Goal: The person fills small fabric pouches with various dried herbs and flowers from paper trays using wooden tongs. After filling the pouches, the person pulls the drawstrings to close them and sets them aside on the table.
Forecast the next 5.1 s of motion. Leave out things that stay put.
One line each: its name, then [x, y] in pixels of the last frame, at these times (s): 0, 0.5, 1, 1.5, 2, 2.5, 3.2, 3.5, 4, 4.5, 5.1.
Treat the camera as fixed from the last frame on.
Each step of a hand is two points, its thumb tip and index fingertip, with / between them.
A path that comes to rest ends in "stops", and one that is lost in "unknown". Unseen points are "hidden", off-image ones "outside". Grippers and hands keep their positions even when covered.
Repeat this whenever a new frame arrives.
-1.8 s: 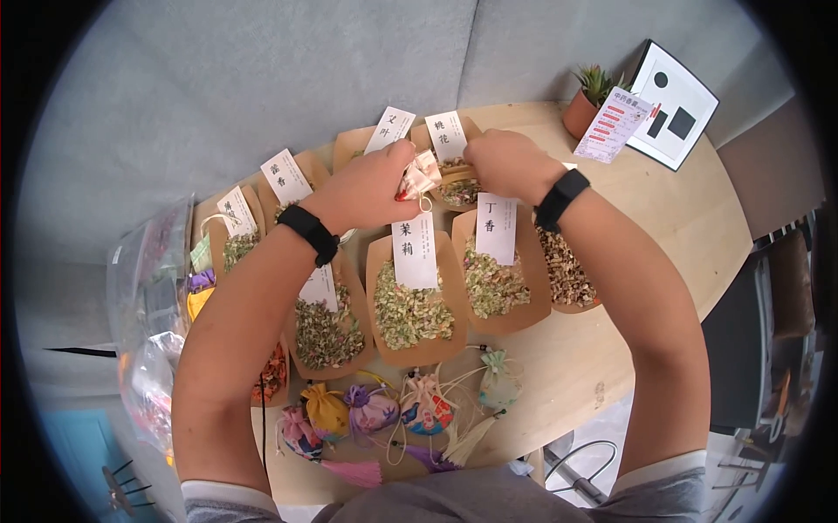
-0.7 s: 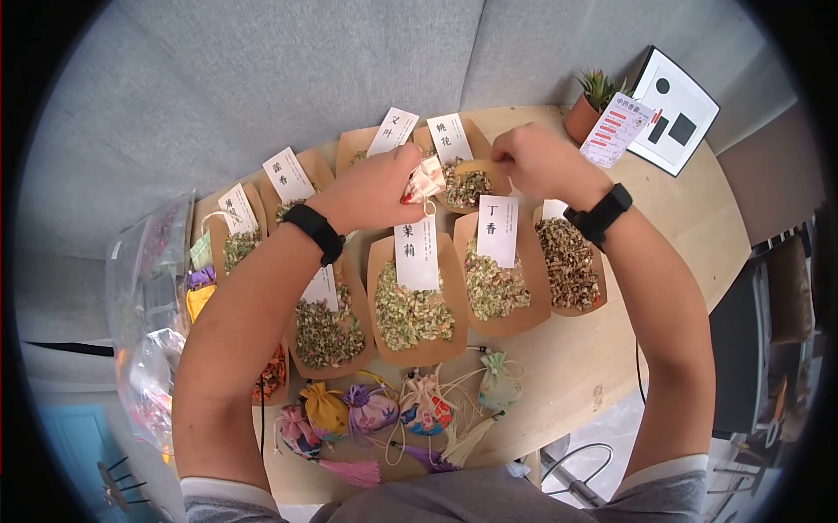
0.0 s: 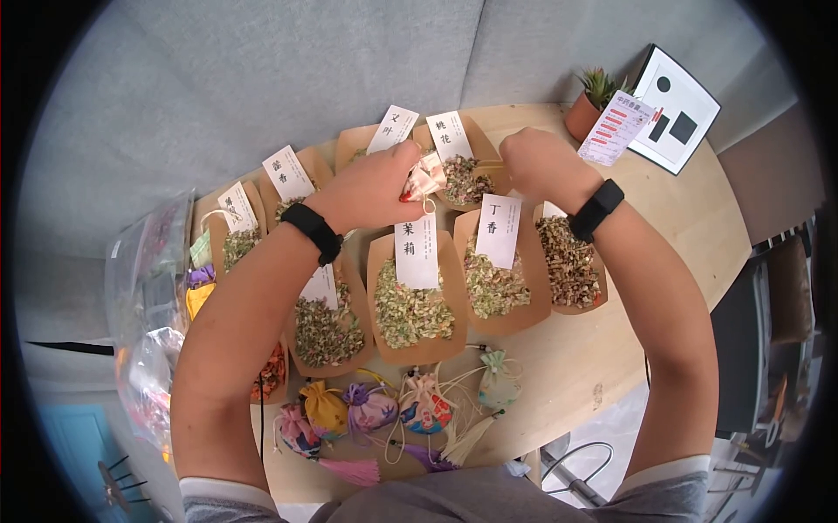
wooden tongs: [492, 166] [474, 180] [479, 169] [466, 176] [477, 158] [470, 147] [464, 184] [463, 181] [458, 157] [459, 178] [459, 186]
right hand: [514, 173]/[515, 169] [497, 181]/[502, 182] [503, 172]/[497, 168] [495, 176]/[494, 176] [502, 157]/[504, 156] [495, 149]/[497, 144] [487, 181]/[492, 179] [484, 178]/[484, 176] [492, 151]/[490, 144] [483, 170]/[484, 164] [483, 183]/[485, 183]

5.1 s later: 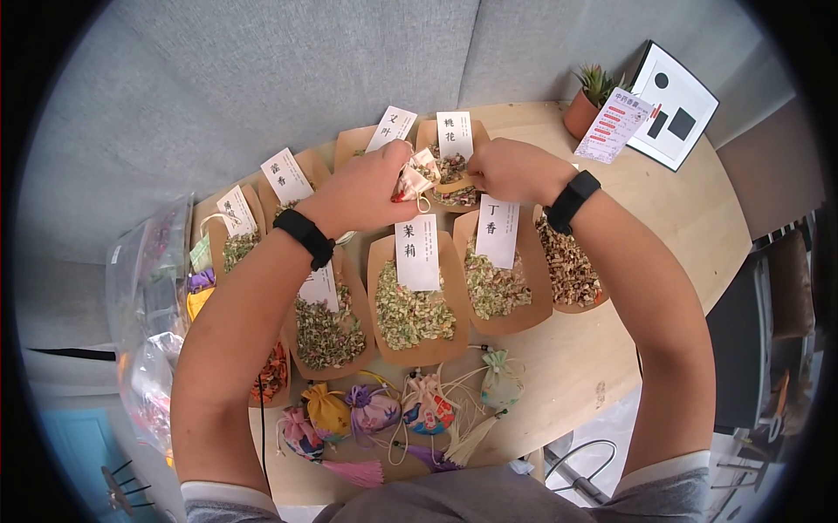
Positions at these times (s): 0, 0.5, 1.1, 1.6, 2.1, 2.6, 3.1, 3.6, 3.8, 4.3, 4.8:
cream floral drawstring pouch: [416, 177] [416, 177] [409, 173] [324, 155] [314, 367] [357, 465] [379, 514] [470, 514] [516, 474] [525, 370] [514, 379]
wooden tongs: [458, 186] [458, 184] [444, 138] [368, 74] [283, 310] [370, 450] outside outside [575, 477] [554, 350] [586, 383]
left hand: [413, 207]/[403, 162] [414, 207]/[404, 162] [412, 200]/[399, 151] [348, 205]/[291, 144] [331, 405]/[245, 335] [315, 482]/[312, 456] [310, 522]/[285, 502] outside [461, 522]/[462, 496] [292, 455]/[275, 437] [196, 326]/[186, 291]
right hand: [482, 182]/[485, 183] [489, 182]/[478, 178] [484, 126]/[472, 122] [407, 90]/[421, 67] [296, 390]/[309, 353] [364, 482]/[365, 459] outside/[489, 511] outside/[497, 515] [528, 500]/[543, 470] [538, 374]/[541, 366] [560, 428]/[579, 369]

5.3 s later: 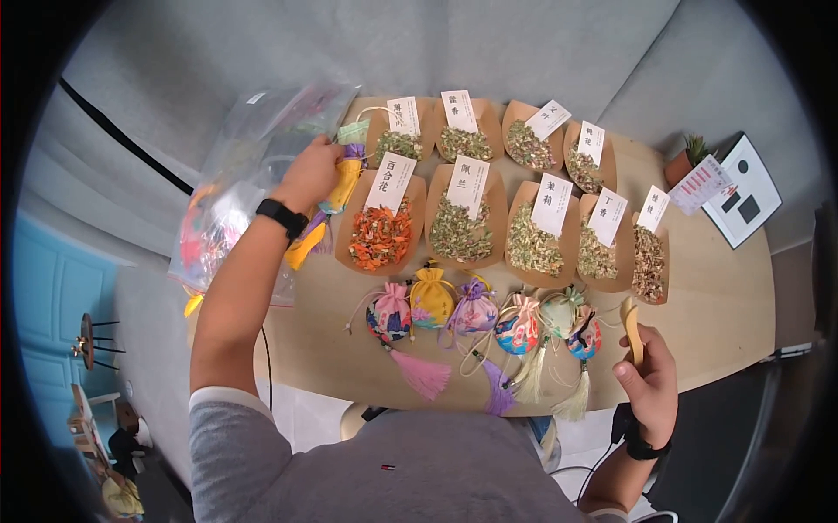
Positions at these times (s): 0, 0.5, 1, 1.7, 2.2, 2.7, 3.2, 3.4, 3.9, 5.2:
wooden tongs: [634, 336] [372, 214] [346, 233] [375, 175] [568, 140] [546, 148] [536, 153] [546, 146] [548, 127] [537, 144]
yellow drawstring pouch with tassel: [343, 182] [296, 260] [329, 264] [345, 223] [338, 113] [447, 103] [509, 130] stops
left hand: [331, 165]/[338, 158] [263, 273]/[260, 270] [337, 340]/[326, 330] [374, 285]/[310, 146] [367, 155]/[355, 75] [436, 131]/[460, 88] [502, 152]/[516, 120] stops
right hand: [614, 367]/[625, 329] [362, 290]/[377, 212] [358, 274]/[369, 266] [370, 217]/[375, 212] [576, 149]/[579, 145] [565, 153]/[562, 151] [560, 157]/[555, 156] [568, 153]/[565, 150] [567, 130]/[569, 129] [560, 152]/[554, 146]

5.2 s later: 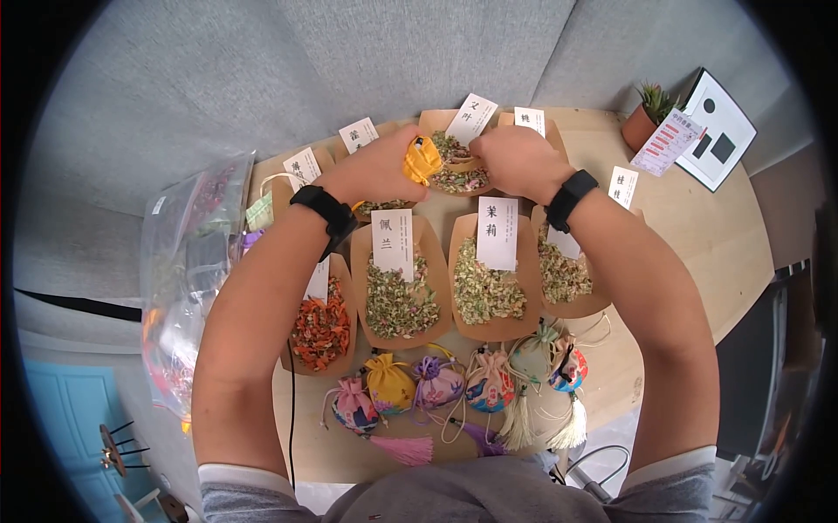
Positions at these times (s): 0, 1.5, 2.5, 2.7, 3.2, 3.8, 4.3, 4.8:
wooden tongs: [462, 163] [469, 167] [485, 158] [473, 166] [473, 159] [466, 142] [479, 155] [462, 171]
right hand: [492, 166]/[483, 158] [496, 167]/[493, 169] [504, 160]/[505, 160] [496, 164]/[496, 165] [501, 157]/[499, 153] [497, 142]/[492, 136] [499, 154]/[502, 156] [485, 168]/[486, 166]

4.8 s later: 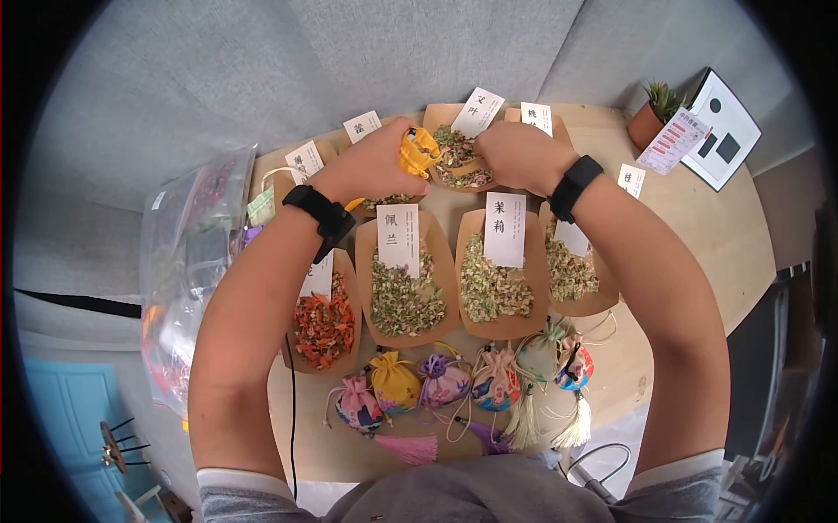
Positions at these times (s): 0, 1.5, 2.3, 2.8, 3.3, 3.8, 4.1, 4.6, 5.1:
wooden tongs: [469, 166] [490, 154] [473, 170] [484, 133] [466, 137] [487, 148] [468, 159] [465, 169] [476, 127]
right hand: [493, 163]/[494, 161] [513, 153]/[513, 152] [498, 169]/[496, 171] [518, 131]/[510, 126] [501, 135]/[497, 125] [510, 148]/[508, 145] [493, 158]/[492, 156] [490, 163]/[486, 163] [515, 120]/[506, 115]

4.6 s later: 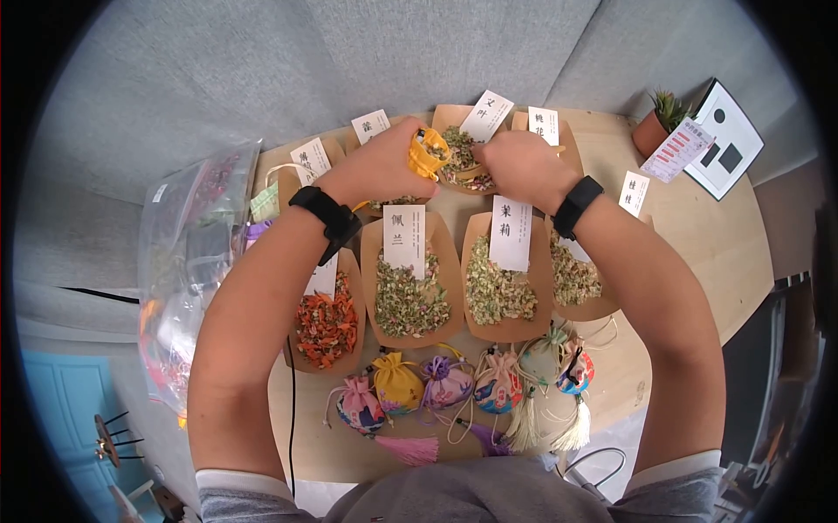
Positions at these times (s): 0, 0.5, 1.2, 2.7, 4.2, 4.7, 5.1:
wooden tongs: [473, 171] [487, 130] [490, 174] [484, 123] [471, 166] [481, 161] [477, 116]
right hand: [498, 166]/[493, 165] [526, 124]/[516, 119] [518, 166]/[514, 165] [513, 119]/[507, 113] [504, 161]/[497, 160] [509, 159]/[503, 158] [518, 111]/[508, 106]

